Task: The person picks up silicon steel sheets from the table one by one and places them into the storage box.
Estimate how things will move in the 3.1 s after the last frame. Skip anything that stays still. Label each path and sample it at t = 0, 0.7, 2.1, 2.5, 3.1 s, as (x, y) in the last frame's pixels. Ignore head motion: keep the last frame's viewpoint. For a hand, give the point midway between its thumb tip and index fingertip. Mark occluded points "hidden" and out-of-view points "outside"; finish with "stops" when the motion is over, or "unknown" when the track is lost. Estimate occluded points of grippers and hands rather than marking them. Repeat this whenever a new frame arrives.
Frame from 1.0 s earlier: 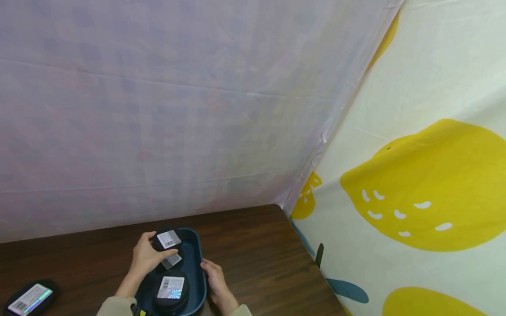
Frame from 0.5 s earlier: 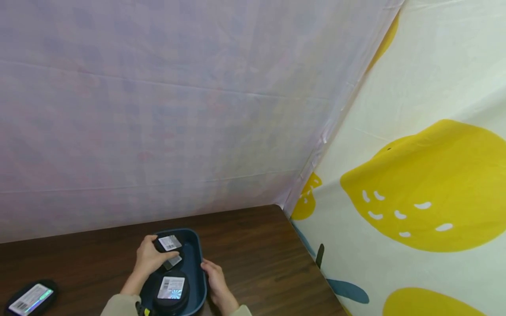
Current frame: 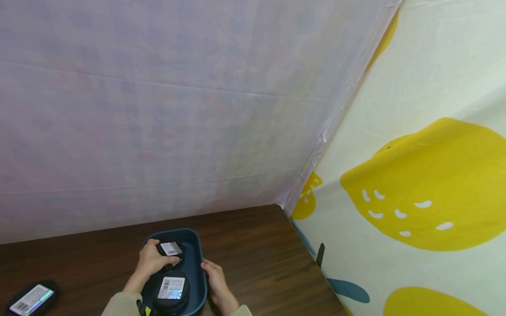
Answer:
left hand: (166, 249) (168, 249) (167, 259) unknown

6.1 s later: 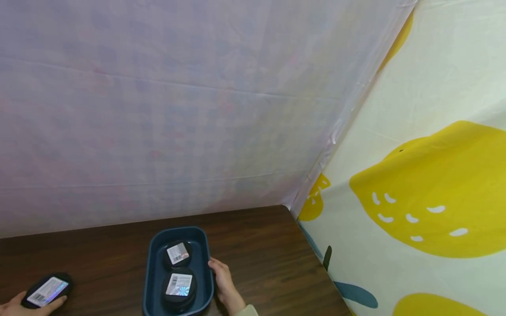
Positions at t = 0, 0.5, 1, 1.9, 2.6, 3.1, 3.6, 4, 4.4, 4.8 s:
black round disc with holographic barcode label: hidden hidden hidden (64, 233) (63, 226) (104, 220) (137, 216) (151, 218) (160, 217) (163, 217)

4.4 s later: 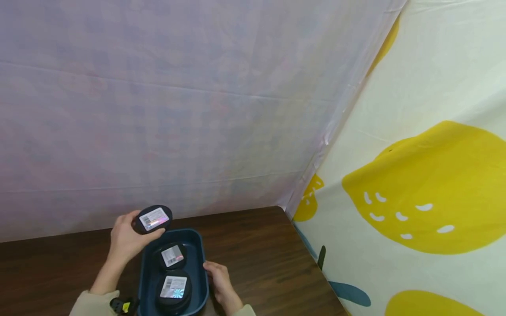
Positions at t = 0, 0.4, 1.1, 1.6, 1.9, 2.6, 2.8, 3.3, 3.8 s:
black round disc with holographic barcode label: (153, 219) (157, 219) (165, 229) (168, 236) (171, 241) (173, 251) stops
left hand: (149, 221) (153, 221) (163, 230) (166, 237) (169, 242) (170, 251) stops

